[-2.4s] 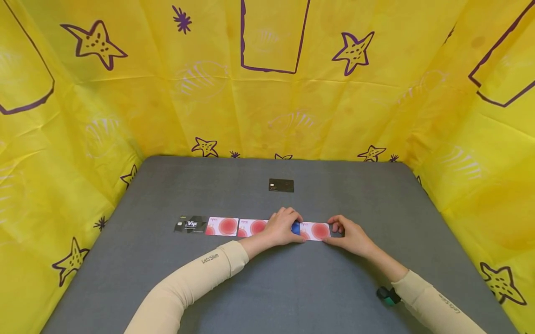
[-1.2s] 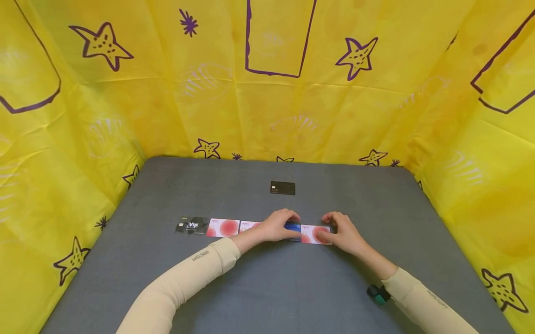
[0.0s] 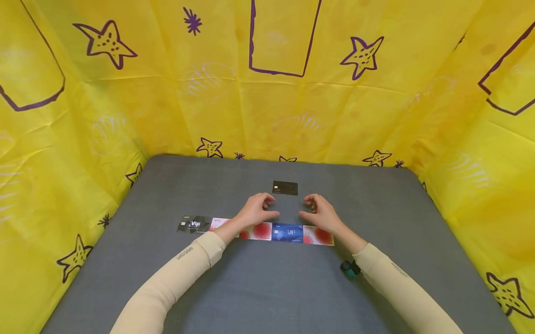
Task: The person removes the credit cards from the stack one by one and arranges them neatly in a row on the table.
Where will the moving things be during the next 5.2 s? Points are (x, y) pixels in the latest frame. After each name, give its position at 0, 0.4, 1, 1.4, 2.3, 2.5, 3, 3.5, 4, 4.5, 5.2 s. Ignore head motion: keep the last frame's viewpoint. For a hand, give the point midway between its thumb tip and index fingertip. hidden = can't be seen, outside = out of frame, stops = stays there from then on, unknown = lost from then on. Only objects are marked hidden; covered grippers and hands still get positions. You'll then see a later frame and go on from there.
left hand: (273, 208) (271, 200) (271, 193) (272, 189) (273, 188) (273, 188) (273, 187) (273, 188) (272, 189) (272, 191) (274, 198)
right hand: (300, 208) (297, 201) (294, 194) (293, 191) (292, 190) (292, 190) (292, 189) (292, 189) (293, 190) (294, 193) (296, 199)

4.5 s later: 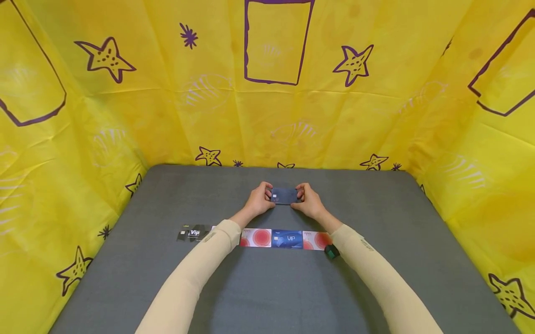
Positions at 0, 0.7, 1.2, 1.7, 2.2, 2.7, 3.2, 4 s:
plain black chip card: (284, 196) (287, 201) (289, 209) (294, 216) (298, 225) (307, 236) (319, 239) (344, 240)
left hand: (270, 197) (272, 204) (275, 210) (279, 218) (284, 227) (291, 237) (304, 241) (330, 243)
right hand: (292, 198) (294, 204) (298, 211) (302, 220) (308, 229) (316, 239) (329, 242) (355, 245)

